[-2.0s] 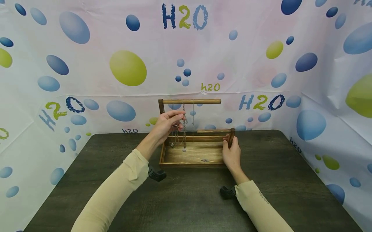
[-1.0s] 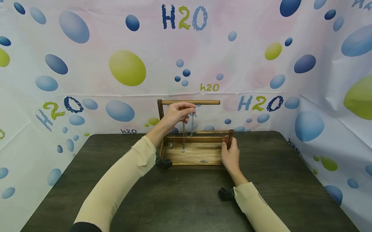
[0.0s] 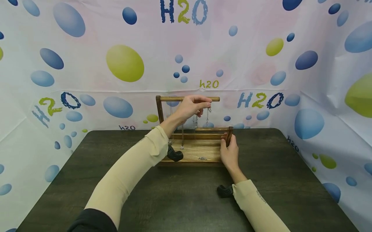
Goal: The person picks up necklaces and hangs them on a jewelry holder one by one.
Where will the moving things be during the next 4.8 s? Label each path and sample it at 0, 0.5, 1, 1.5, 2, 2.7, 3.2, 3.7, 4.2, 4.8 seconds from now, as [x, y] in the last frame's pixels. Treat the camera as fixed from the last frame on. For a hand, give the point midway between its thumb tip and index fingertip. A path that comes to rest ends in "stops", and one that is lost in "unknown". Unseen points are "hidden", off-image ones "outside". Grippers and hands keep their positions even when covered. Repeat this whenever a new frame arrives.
short silver link chain with charm: [202, 119] [210, 118] [217, 116] [220, 112] [217, 111] [211, 112] [205, 111] stops
left hand: [211, 103] [219, 101] [226, 99] [228, 95] [224, 93] [218, 95] [211, 95] [206, 99] [205, 106] [203, 117]

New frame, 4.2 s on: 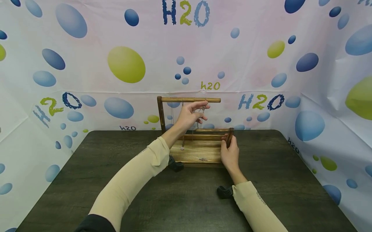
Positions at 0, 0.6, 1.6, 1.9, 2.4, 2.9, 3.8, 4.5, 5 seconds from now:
left hand: [206, 107] [204, 118] [196, 137] [194, 141] [191, 145] [194, 152] [199, 158] stops

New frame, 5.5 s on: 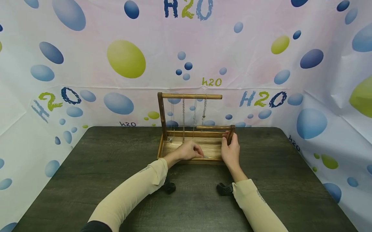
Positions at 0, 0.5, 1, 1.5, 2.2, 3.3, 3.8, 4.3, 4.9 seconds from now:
thin silver chain with beads: [205, 157] [205, 156] [205, 157] [204, 156] [201, 154] [195, 151] [192, 150] [188, 147] [185, 143]
left hand: [203, 158] [203, 158] [202, 157] [202, 155] [199, 148] [194, 141] [191, 137] [188, 131] [185, 125]

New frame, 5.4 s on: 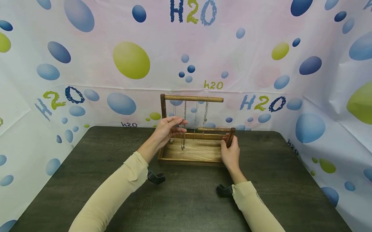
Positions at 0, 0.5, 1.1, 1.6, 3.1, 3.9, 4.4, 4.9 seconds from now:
thin silver chain with beads: [183, 137] [182, 133] [184, 130] [185, 130] [199, 128] [207, 127] [213, 124] [218, 121]
left hand: [183, 120] [184, 114] [188, 111] [189, 110] [202, 110] [212, 111] [218, 109] [224, 106]

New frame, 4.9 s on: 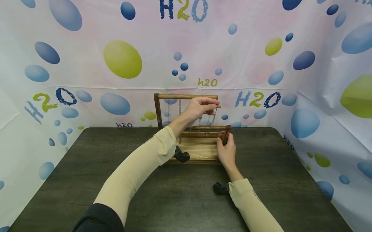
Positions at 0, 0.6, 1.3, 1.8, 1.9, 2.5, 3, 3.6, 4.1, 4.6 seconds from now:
thin silver chain with beads: [212, 119] [220, 117] [222, 114] [218, 112] [217, 112] [214, 110] [210, 111] stops
left hand: [218, 104] [228, 101] [229, 96] [225, 94] [224, 94] [219, 93] [215, 93] [213, 100] [215, 110] [215, 118]

